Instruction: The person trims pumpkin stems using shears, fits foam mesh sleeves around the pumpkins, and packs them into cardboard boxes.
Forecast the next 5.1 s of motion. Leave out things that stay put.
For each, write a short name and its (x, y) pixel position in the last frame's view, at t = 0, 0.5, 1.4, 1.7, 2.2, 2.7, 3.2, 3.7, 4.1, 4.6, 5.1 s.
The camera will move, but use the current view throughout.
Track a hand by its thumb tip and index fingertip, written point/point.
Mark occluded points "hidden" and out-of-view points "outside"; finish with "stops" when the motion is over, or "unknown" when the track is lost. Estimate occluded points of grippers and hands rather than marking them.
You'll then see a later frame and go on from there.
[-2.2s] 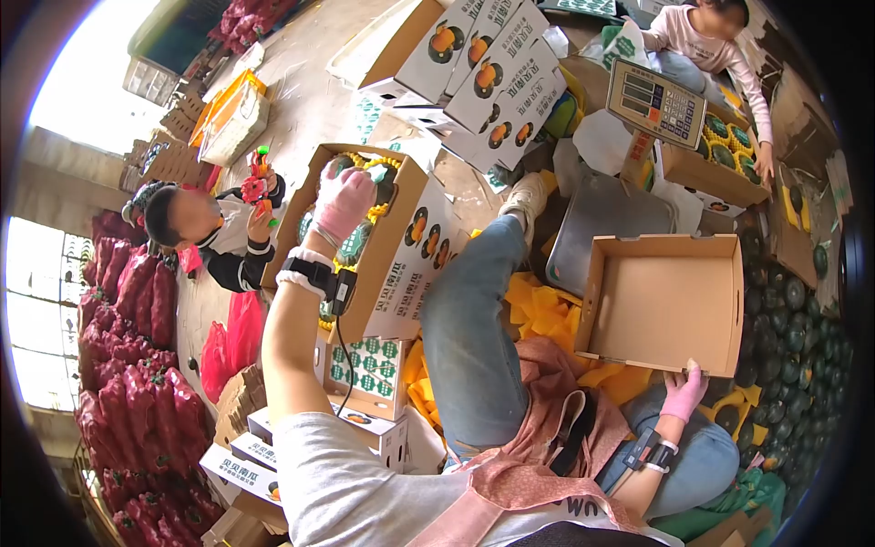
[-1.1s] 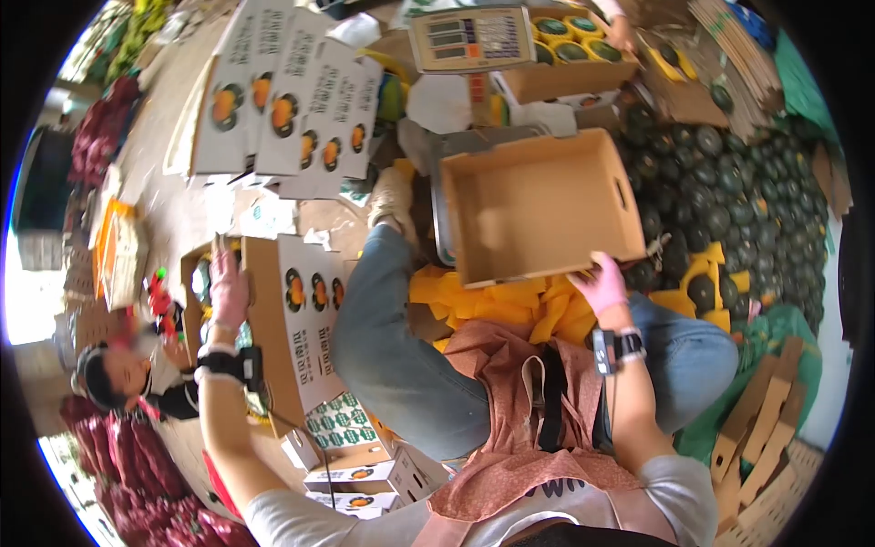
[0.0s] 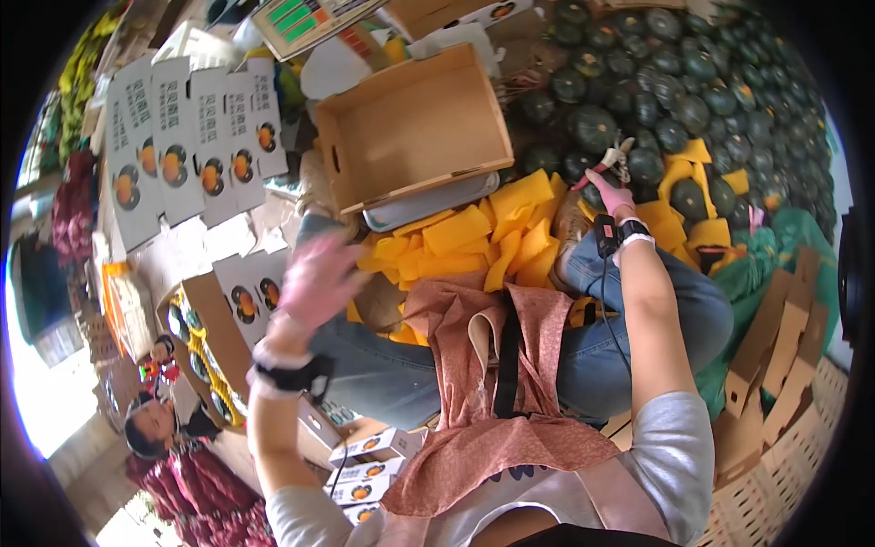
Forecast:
pink-handled shears: (610, 160) (608, 162) (722, 113) (707, 44) (701, 42) (702, 54) (516, 296) (677, 319) (781, 176) (690, 81) (689, 101)
dark green pumpkin: hidden hidden hidden (289, 169) (296, 171) (274, 194) (346, 259) (539, 259) (723, 115) (425, 101) (430, 101)
left hand: (363, 277)/(359, 248) (461, 240)/(432, 227) (291, 199)/(298, 207) (300, 169)/(282, 180) (306, 166)/(285, 176) (278, 200)/(271, 182) (315, 256)/(348, 222) (483, 227)/(588, 218) (695, 73)/(738, 107) (442, 110)/(415, 84) (481, 49)/(477, 28)
right hand: (588, 173)/(621, 190) (585, 171)/(613, 190) (727, 102)/(707, 94) (686, 34)/(668, 33) (690, 36)/(683, 45) (732, 80)/(673, 37) (568, 230)/(592, 200) (691, 266)/(714, 220) (765, 197)/(780, 194) (664, 113)/(667, 109) (672, 128)/(666, 124)

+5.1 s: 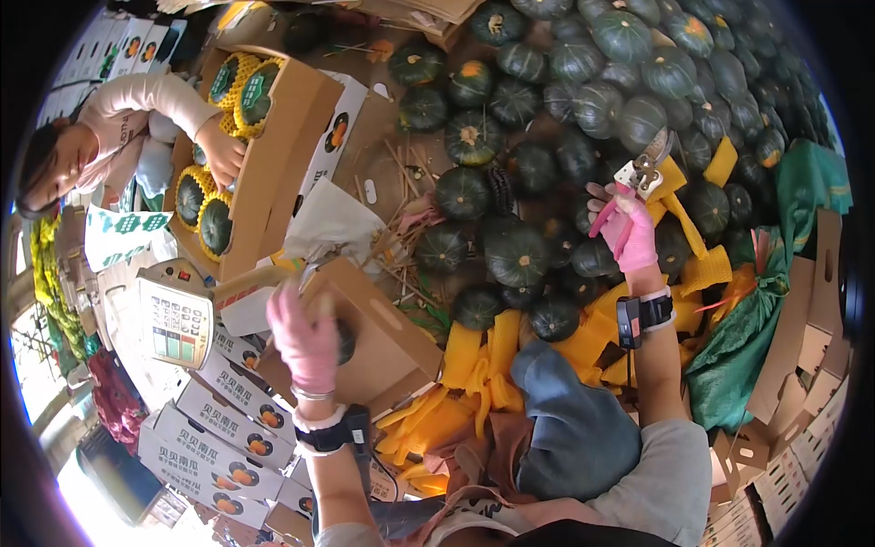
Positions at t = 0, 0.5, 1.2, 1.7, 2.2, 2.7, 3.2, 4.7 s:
pink-handled shears: (637, 178) (637, 182) (628, 215) (524, 153) (517, 136) (525, 200) (544, 198) (509, 312)
dark green pumpkin: (530, 167) (526, 152) (409, 282) (394, 357) stops
dark green pumpkin: (574, 157) (574, 157) (574, 157) (534, 176) (494, 195) (457, 213) (424, 213) (436, 382)
left hand: (326, 299)/(303, 275) (544, 196)/(545, 138) (374, 304)/(407, 231) (409, 366)/(374, 345) (369, 378)/(352, 363) (457, 231)/(436, 214) (401, 215)/(412, 202) (404, 406)/(407, 341)
right hand: (621, 197)/(611, 186) (625, 206)/(610, 185) (605, 240)/(621, 223) (552, 169)/(560, 152) (541, 156)/(555, 134) (515, 249)/(526, 213) (533, 250)/(539, 212) (548, 315)/(554, 302)

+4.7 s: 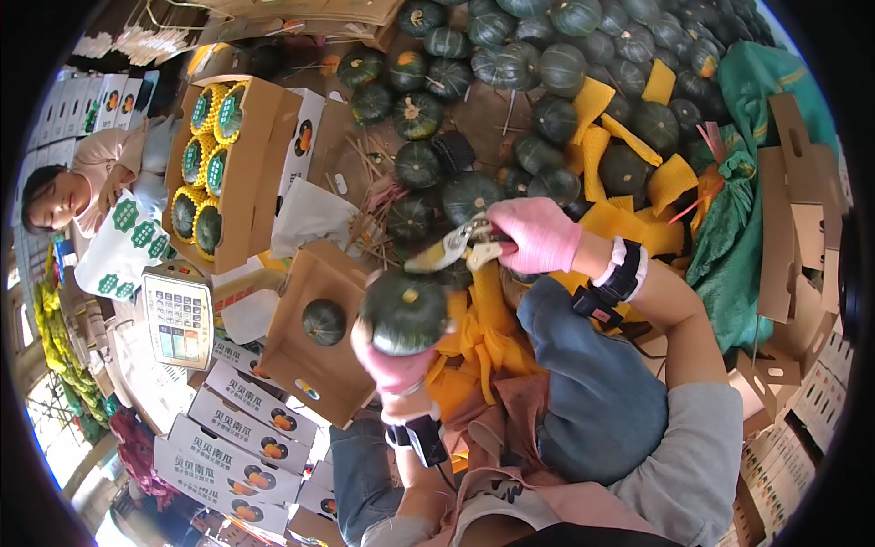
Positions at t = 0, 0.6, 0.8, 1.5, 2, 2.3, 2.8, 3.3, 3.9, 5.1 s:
pink-handled shears: (468, 243) (493, 135) (509, 142) (503, 152) (507, 149) (508, 149) (508, 149) (500, 155) (633, 105) (545, 202)
dark green pumpkin: (324, 321) (324, 321) (324, 321) (324, 321) (324, 321) (324, 321) (303, 316) (135, 457) hidden hidden
dark green pumpkin: (405, 312) (343, 351) stops
dark green pumpkin: (472, 198) (472, 198) (472, 198) (492, 222) (329, 291) (322, 295) stops
left hand: (374, 331)/(374, 280) (339, 364)/(317, 364) (360, 330)/(324, 324) (512, 245)/(461, 210) (318, 302)/(314, 303) (322, 331)/(296, 340) (331, 316)/(284, 314) (186, 442)/(185, 431) (474, 230)/(461, 196) (390, 240)/(455, 201)
right hand: (506, 239)/(507, 225) (515, 150)/(526, 127) (527, 155)/(532, 130) (516, 162)/(520, 133) (518, 163)/(524, 135) (519, 160)/(524, 135) (520, 161)/(522, 135) (508, 168)/(499, 138) (623, 118)/(613, 118) (546, 235)/(551, 187)

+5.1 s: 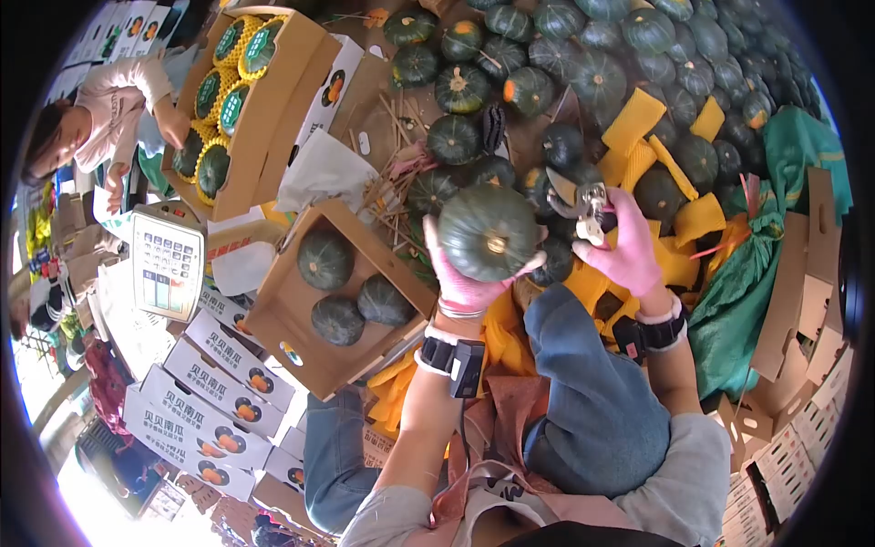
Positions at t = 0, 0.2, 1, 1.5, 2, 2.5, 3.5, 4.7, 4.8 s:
pink-handled shears: (588, 212) (623, 193) (622, 227) (615, 222) (650, 203) (635, 203) (599, 57) (644, 64) (658, 96)
dark green pumpkin: (487, 232) (430, 241) (524, 138) stops
dark green pumpkin: hidden hidden hidden (572, 226) (556, 231) (281, 321) (298, 285) stops
left hand: (421, 216)/(498, 189) (368, 260)/(437, 210) (543, 249)/(534, 222) (577, 234)/(550, 216) (554, 223)/(540, 191) (276, 320)/(263, 316) (422, 308)/(407, 291) (525, 270)/(520, 246) (542, 246)/(519, 201)
right hand: (581, 245)/(597, 198) (595, 218)/(610, 208) (600, 254)/(605, 244) (584, 239)/(595, 231) (644, 236)/(617, 207) (620, 239)/(608, 205) (593, 83)/(608, 53) (611, 72)/(625, 100) (631, 97)/(628, 119)

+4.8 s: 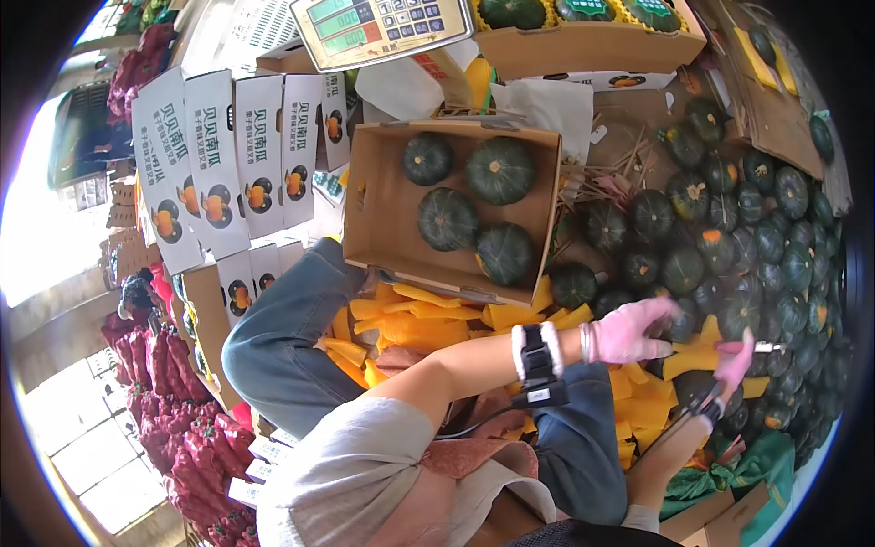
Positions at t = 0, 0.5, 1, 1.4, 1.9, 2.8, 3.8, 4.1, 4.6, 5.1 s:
pink-handled shears: (759, 347) (713, 351) (722, 363) (717, 359) (721, 372) (808, 325) (736, 322) (787, 318) (782, 311) (769, 311)
dark green pumpkin: (678, 321) (430, 184) (405, 156) stops
dark green pumpkin: hidden hidden hidden hidden hidden (798, 316) (716, 290) stops
left hand: (664, 356)/(676, 316) (433, 200)/(422, 170) (394, 153)/(388, 148) (413, 208)/(390, 180) (541, 313)/(556, 282) (462, 225)/(451, 202) (516, 271)/(515, 239) (526, 276)/(520, 241) (523, 275)/(521, 236) (526, 274)/(522, 233)
right hand: (749, 328)/(733, 335) (663, 382)/(689, 326) (684, 385)/(703, 335) (688, 372)/(696, 336) (691, 364)/(694, 373) (799, 307)/(794, 337) (721, 324)/(725, 330) (774, 327)/(784, 329) (770, 328)/(788, 314) (766, 333)/(781, 315)

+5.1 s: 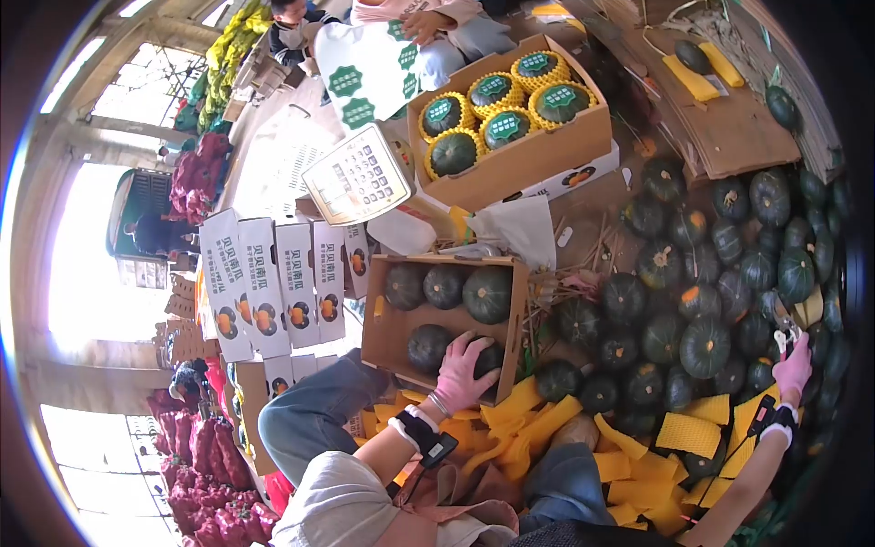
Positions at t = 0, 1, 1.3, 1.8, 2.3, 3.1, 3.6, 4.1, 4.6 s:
pink-handled shears: (786, 338) (672, 439) (552, 469) outside (663, 460) (640, 430) stops
dark green pumpkin: hidden (658, 410) (461, 450) (381, 515) (377, 334) (379, 350) stops
yellow foam mesh sleeve: hidden hidden hidden hidden hidden hidden outside (330, 473) (356, 511)
left hand: (496, 373)/(487, 340) (580, 452)/(602, 388) (411, 445)/(490, 397) (353, 491)/(427, 486) (393, 356)/(379, 315) (466, 477)/(475, 456) outside (327, 496)/(314, 494) (326, 494)/(340, 496)
right hand: (788, 363)/(800, 335) (642, 436)/(679, 402) (572, 496)/(596, 464) outside (642, 481)/(681, 469) (610, 447)/(617, 441) outside (352, 488)/(356, 485) (386, 522)/(371, 509)

